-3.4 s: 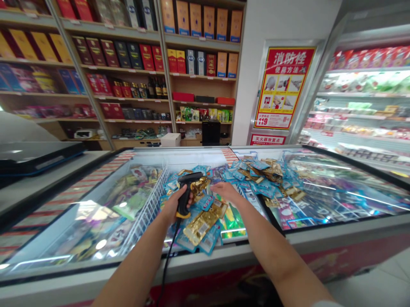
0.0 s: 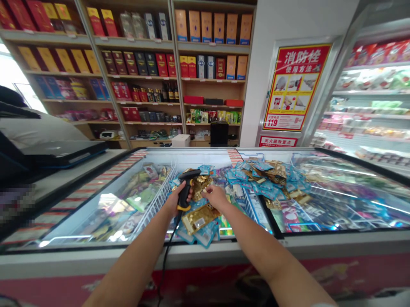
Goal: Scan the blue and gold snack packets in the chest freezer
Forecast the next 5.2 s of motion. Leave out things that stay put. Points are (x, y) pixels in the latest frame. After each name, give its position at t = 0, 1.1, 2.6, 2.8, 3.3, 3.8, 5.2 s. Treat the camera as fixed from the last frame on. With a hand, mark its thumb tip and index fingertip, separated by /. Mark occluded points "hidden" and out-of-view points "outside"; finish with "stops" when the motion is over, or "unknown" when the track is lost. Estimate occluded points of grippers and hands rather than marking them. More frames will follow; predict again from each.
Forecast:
gold snack packet: (205, 207) (214, 180) (240, 176) (246, 176) stops
gold snack packet: (199, 221) (199, 221) (199, 221) (199, 221) (199, 221) (212, 203) (217, 180)
right hand: (201, 194)/(204, 194) (222, 186)/(223, 187) (242, 177)/(245, 179) (247, 179)/(250, 179) (228, 192)/(228, 188) (220, 202)/(222, 197) (219, 188)/(220, 182)

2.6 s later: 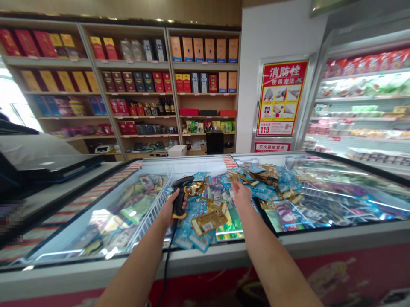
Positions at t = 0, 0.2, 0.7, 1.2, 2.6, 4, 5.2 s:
gold snack packet: (209, 223) (209, 223) (209, 223) (208, 202) (212, 183) (238, 178) (239, 178)
gold snack packet: hidden hidden hidden hidden (215, 210) (215, 210) (212, 197)
right hand: (237, 181)/(240, 182) (242, 182)/(245, 182) (223, 194)/(223, 191) (215, 205)/(217, 201) (215, 192)/(216, 186) (238, 178)/(241, 179) (214, 200)/(217, 194)

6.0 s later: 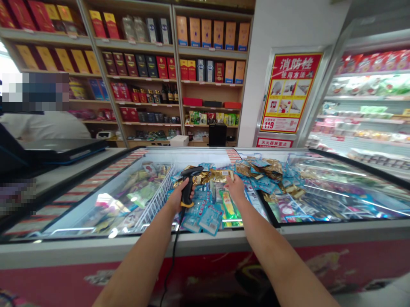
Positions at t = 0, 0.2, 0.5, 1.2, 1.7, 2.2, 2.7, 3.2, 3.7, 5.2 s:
gold snack packet: (229, 177) (229, 177) (228, 173) (221, 175) (220, 175) (218, 172) (218, 171) (233, 166) (243, 168) (242, 170)
left hand: (189, 179)/(193, 187) (189, 179)/(194, 186) (189, 179)/(194, 187) (189, 180)/(194, 187) (189, 180)/(195, 187) (190, 180)/(194, 187) (190, 180)/(194, 188) (190, 180)/(193, 187) (189, 180)/(193, 186) (186, 175)/(192, 178)
right hand: (228, 176)/(226, 178) (234, 172)/(233, 171) (227, 178)/(228, 179) (224, 184)/(224, 184) (226, 183)/(225, 181) (225, 181)/(225, 180) (225, 179)/(225, 179) (238, 173)/(239, 173) (250, 170)/(252, 175) (213, 193)/(217, 184)

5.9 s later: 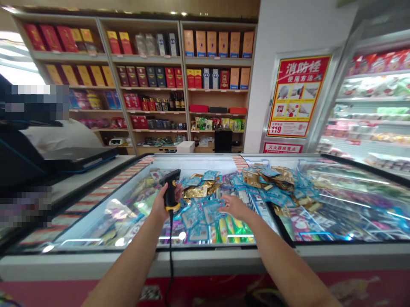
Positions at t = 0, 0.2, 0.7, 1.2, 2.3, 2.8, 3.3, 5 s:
black and yellow barcode scanner: (170, 186) (161, 186) (178, 188) (172, 189) (179, 212) (192, 223) (202, 220) (205, 224)
blue snack packet: (213, 211) (214, 201) (210, 204) (216, 193) hidden (234, 214) (240, 208) (241, 212)
left hand: (169, 186)/(176, 184) (161, 185)/(168, 183) (178, 186)/(185, 185) (172, 189)/(178, 188) (176, 207)/(187, 209) (198, 218)/(199, 221) (205, 218)/(206, 227) (211, 223)/(209, 228)
right hand: (218, 212)/(219, 206) (219, 202)/(220, 195) (213, 206)/(214, 199) (221, 196)/(225, 191) unknown

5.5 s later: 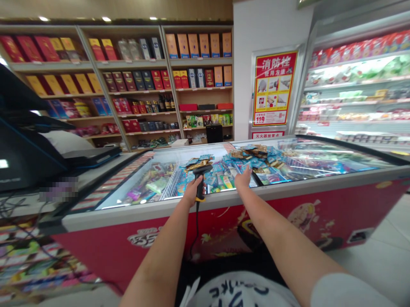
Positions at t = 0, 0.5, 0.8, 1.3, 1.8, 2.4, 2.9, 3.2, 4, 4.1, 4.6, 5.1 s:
black and yellow barcode scanner: (200, 179) (198, 178) (198, 177) (196, 176) (204, 172) (213, 178) (212, 177) (211, 177) (197, 177) (187, 176) (183, 178) (205, 175)
blue snack packet: hidden (210, 178) (208, 176) (216, 171) (221, 170) (224, 173) (224, 172) (224, 172) hidden hidden hidden hidden
blue snack packet: hidden hidden hidden hidden hidden hidden hidden hidden hidden (204, 184) (201, 182) (224, 172)
left hand: (203, 176)/(204, 183) (201, 174)/(203, 180) (199, 173)/(201, 181) (199, 174)/(200, 180) (204, 169)/(207, 176) (218, 175)/(216, 181) (215, 174)/(214, 180) (215, 174)/(214, 180) (200, 173)/(201, 179) (189, 173)/(191, 179) (185, 176)/(187, 182) (207, 171)/(208, 177)

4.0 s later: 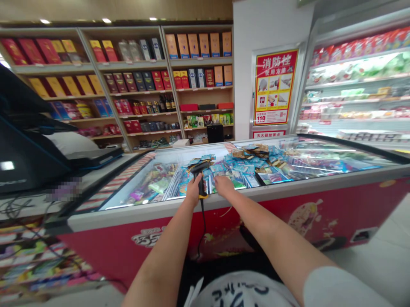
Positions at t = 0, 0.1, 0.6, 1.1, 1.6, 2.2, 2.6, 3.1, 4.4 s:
black and yellow barcode scanner: (199, 177) (189, 176) (186, 178) (207, 174) (211, 177) (211, 177) (212, 177) (178, 176) (180, 181)
blue snack packet: hidden (206, 184) (203, 182) (226, 171) (231, 168) (230, 167) (231, 167) (246, 160) hidden
bunch of blue and gold snack packets: (201, 162) (201, 162) (201, 162) (201, 162) (201, 162) (201, 162) (201, 162) (201, 162) (194, 172)
left hand: (202, 173)/(203, 179) (191, 173)/(193, 179) (187, 176)/(189, 182) (209, 171)/(210, 176) (213, 172)/(214, 178) (215, 174)/(214, 180) (216, 174)/(215, 180) (181, 173)/(182, 178) (183, 178)/(184, 182)
right hand: (215, 181)/(212, 183) (209, 181)/(208, 183) (200, 188)/(206, 177) (229, 174)/(231, 170) (234, 174)/(236, 168) (234, 174)/(236, 168) (234, 173)/(236, 169) (239, 165)/(239, 158) (195, 171)/(197, 167)

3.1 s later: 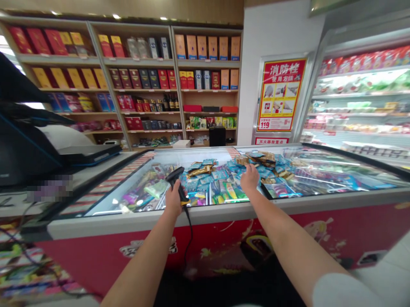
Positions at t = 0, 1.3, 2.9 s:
bunch of blue and gold snack packets: (201, 168) (196, 179) (208, 188)
right hand: (244, 173)/(244, 165) (196, 176)/(198, 172) (222, 194)/(225, 188)

